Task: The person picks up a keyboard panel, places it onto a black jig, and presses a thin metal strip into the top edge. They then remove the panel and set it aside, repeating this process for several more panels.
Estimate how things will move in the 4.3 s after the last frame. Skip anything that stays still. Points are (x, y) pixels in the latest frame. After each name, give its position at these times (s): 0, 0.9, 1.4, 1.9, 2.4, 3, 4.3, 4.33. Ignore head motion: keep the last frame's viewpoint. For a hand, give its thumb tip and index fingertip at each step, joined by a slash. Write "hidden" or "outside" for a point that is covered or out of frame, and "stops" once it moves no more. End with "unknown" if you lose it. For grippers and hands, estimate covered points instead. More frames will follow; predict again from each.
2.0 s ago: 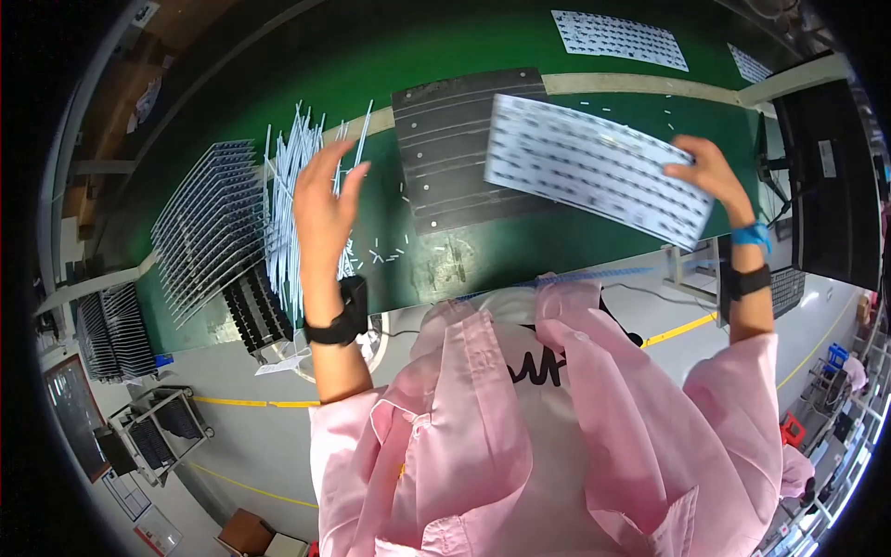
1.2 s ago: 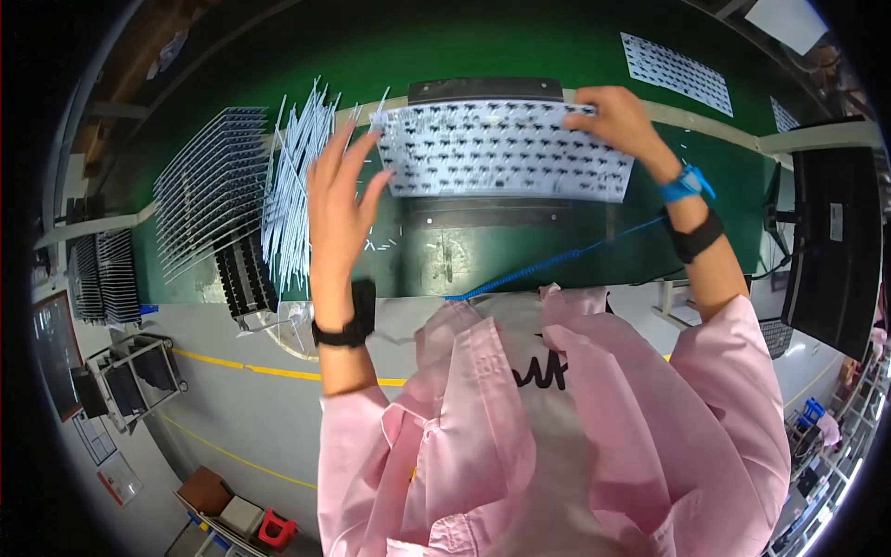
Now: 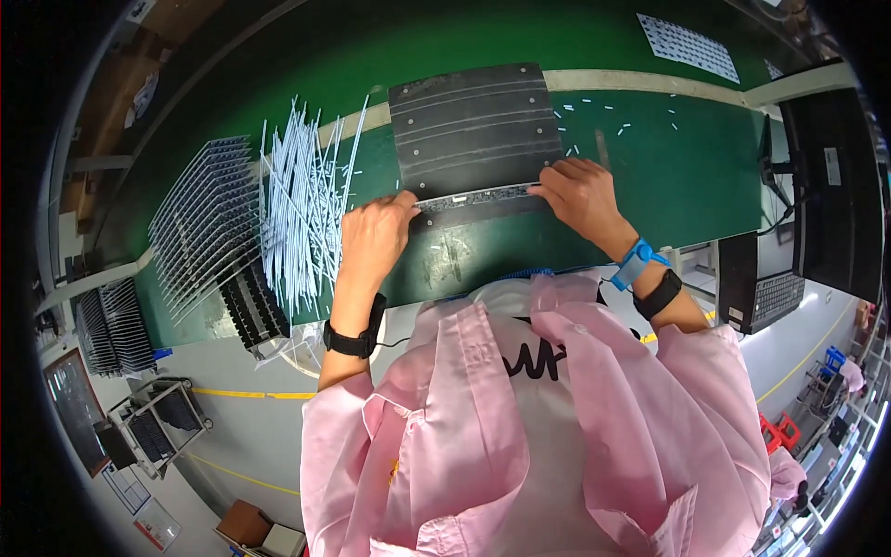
white keyboard panel: (476, 198) (470, 188) (496, 159) (560, 124) (458, 189) (466, 171) (507, 31) (507, 31)
left hand: (415, 209)/(407, 204) (402, 187)/(394, 164) (428, 132)/(414, 121) (328, 252)/(320, 260) (378, 193)/(366, 179) (398, 151)/(387, 143) (220, 311)/(206, 290) (217, 308)/(206, 289)
right hand: (533, 190)/(553, 189) (523, 163)/(541, 153) (543, 118)/(554, 111) (647, 135)/(661, 140) (501, 177)/(515, 171) (499, 123)/(508, 116) (508, 175)/(513, 178) (509, 174)/(514, 177)

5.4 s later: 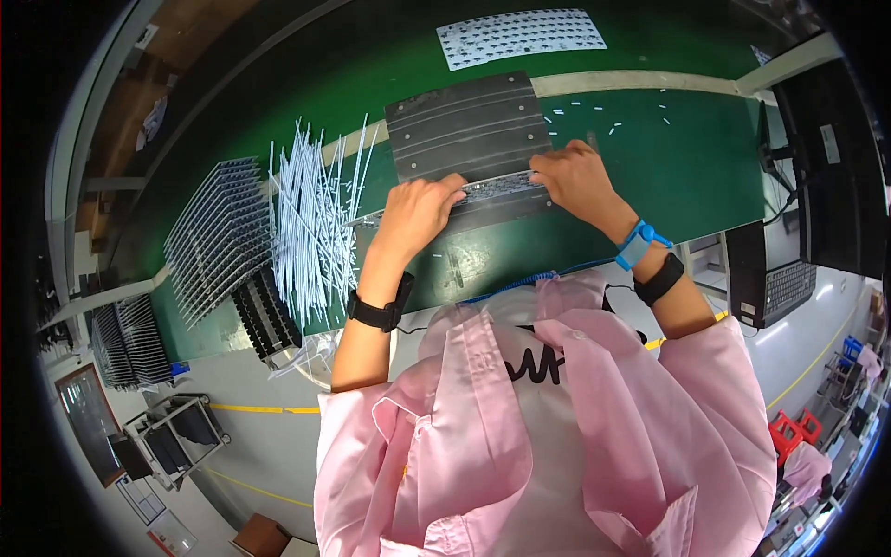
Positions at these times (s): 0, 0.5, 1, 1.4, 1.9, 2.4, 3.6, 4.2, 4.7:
white keyboard panel: (471, 194) (474, 181) (488, 141) (490, 146) (454, 196) (452, 174) (560, 8) stops
white keyboard panel: hidden hidden hidden hidden hidden hidden (226, 299) (244, 264) (474, 150)
thin white strip: hidden hidden (473, 198) (356, 185) hidden hidden hidden hidden hidden
left hand: (460, 195)/(456, 187) (435, 197)/(419, 185) (365, 160)/(351, 155) (344, 262)/(339, 259) (393, 211)/(390, 192) (402, 182)/(391, 172) (233, 326)/(209, 306) (215, 288)/(215, 273) (446, 152)/(448, 140)
right hand: (536, 177)/(544, 173) (533, 171)/(540, 164) (565, 120)/(573, 114) (589, 140)/(600, 138) (521, 172)/(532, 170) (509, 145)/(517, 140) (512, 170)/(511, 166) (545, 165)/(543, 156) (520, 141)/(526, 134)

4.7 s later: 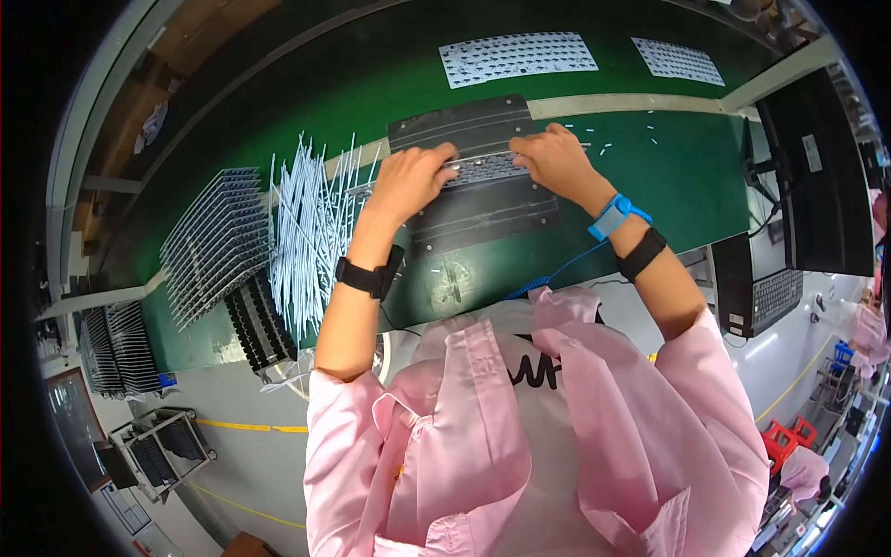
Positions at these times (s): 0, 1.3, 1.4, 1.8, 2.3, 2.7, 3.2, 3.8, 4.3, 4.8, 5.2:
white keyboard panel: (473, 170) (467, 174) (486, 156) (477, 181) (461, 186) (459, 188) (461, 178) (502, 161) (478, 106) (495, 81) (495, 81)
thin white strip: hidden (453, 199) (458, 199) (347, 206) hidden hidden hidden hidden hidden hidden hidden
left hand: (448, 170)/(450, 160) (381, 154)/(366, 142) (378, 199)/(370, 189) (329, 266)/(329, 259) (381, 188)/(379, 166) (389, 191)/(387, 182) (390, 160)/(386, 148) (399, 111)/(384, 100) (409, 59)/(401, 60) (207, 327)/(189, 302) (206, 310)/(196, 298)
right hand: (517, 162)/(523, 155) (502, 133)/(500, 112) (525, 125)/(525, 101) (528, 153)/(536, 139) (492, 166)/(497, 157) (490, 166)/(498, 157) (494, 140)/(498, 126) (538, 92)/(544, 78) (554, 115)/(555, 87) (482, 216)/(471, 193) (482, 239)/(476, 220)

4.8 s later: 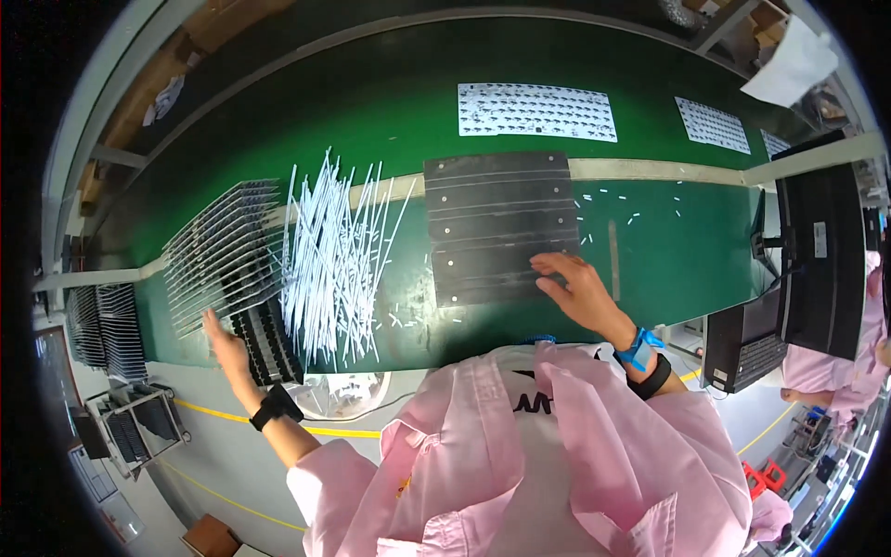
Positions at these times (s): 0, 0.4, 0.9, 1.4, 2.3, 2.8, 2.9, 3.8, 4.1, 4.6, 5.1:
white keyboard panel: (227, 308) (231, 289) (230, 292) (516, 278) (530, 239) (535, 231) (533, 228) (551, 203) (496, 230) (510, 232) (505, 202)
left hand: (218, 332)/(199, 305) (213, 307)/(202, 294) (201, 296)/(188, 284) (480, 273)/(498, 259) (483, 240)/(490, 230) (487, 234)/(492, 223) (480, 226)/(484, 211) (386, 265)/(386, 262) (360, 280)/(339, 255) (458, 235)/(459, 222) (458, 189)/(453, 177)
right hand: (546, 283)/(540, 259) (540, 304)/(537, 284) (560, 304)/(559, 289) (569, 257)/(566, 242) (576, 236)/(582, 233) (580, 230)/(585, 226) (577, 219)/(583, 212) (629, 205)/(642, 204) (556, 219)/(568, 217) (556, 224)/(568, 224) (541, 177)/(549, 169)

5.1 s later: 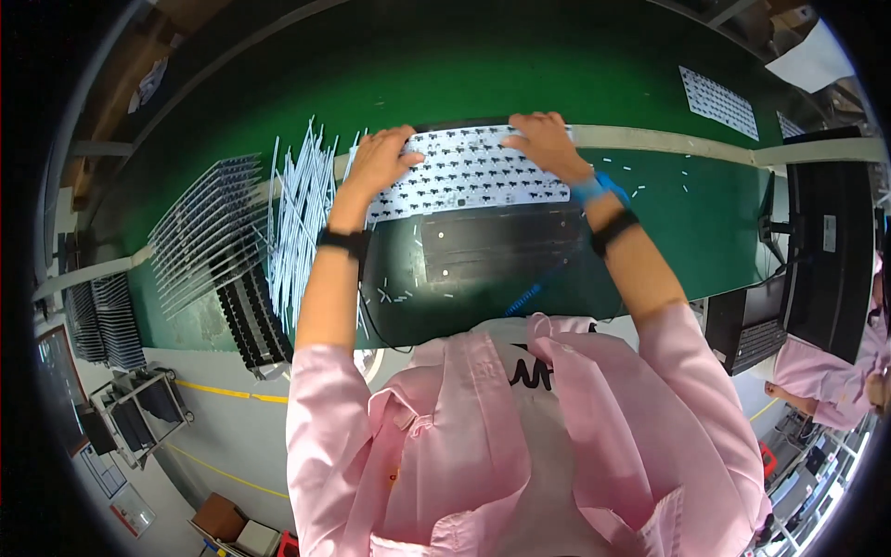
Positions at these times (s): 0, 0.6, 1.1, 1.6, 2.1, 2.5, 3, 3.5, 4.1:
white keyboard panel: (471, 170) (482, 73) (511, 72) (541, 72) (574, 57) (582, 72) (521, 83) (469, 157) (447, 163)
left hand: (421, 159)/(415, 147) (437, 70)/(437, 50) (453, 109)/(448, 62) (480, 110)/(487, 55) (524, 50)/(505, 53) (528, 62)/(516, 76) (472, 99)/(454, 90) (429, 166)/(418, 149) (412, 173)/(400, 157)
right hand: (508, 142)/(517, 134) (601, 182)/(601, 166) (567, 180)/(565, 165) (585, 167)/(586, 158) (568, 135)/(559, 138) (568, 116)/(555, 128) (574, 132)/(580, 124) (538, 153)/(550, 148) (518, 157)/(530, 153)

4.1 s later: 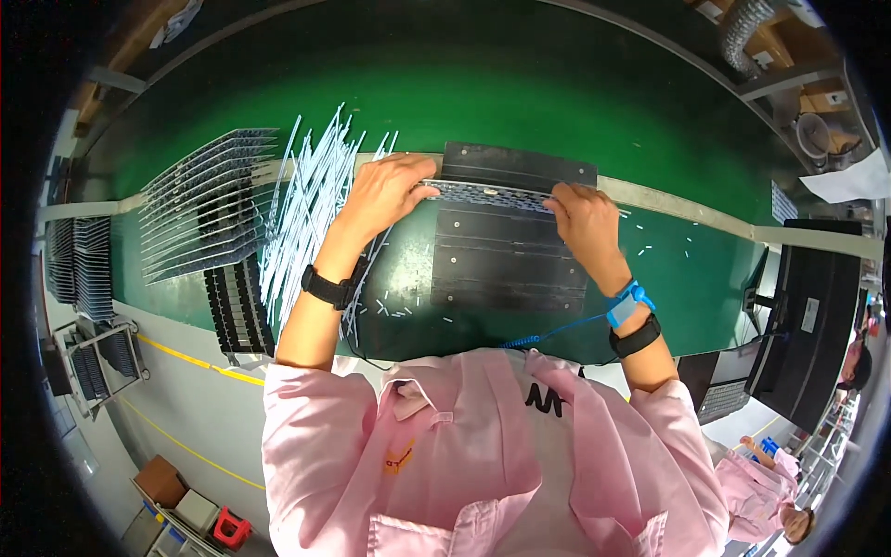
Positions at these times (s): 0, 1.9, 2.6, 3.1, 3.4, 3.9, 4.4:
white keyboard panel: (490, 196) (709, 179) stops
white keyboard panel: hidden (236, 267) (536, 203) (526, 214) (527, 217) (515, 183) (598, 151)
left hand: (443, 192)/(433, 171) (199, 290)/(209, 276) (495, 194)/(500, 185) (489, 211)/(492, 203) (490, 215)/(492, 206) (490, 146)/(491, 128) (427, 209)/(429, 207)
right hand: (550, 200)/(562, 198) (622, 302)/(623, 284) (582, 207)/(588, 204) (579, 223)/(583, 221) (580, 225)/(584, 223) (569, 152)/(573, 146) (678, 193)/(685, 194)

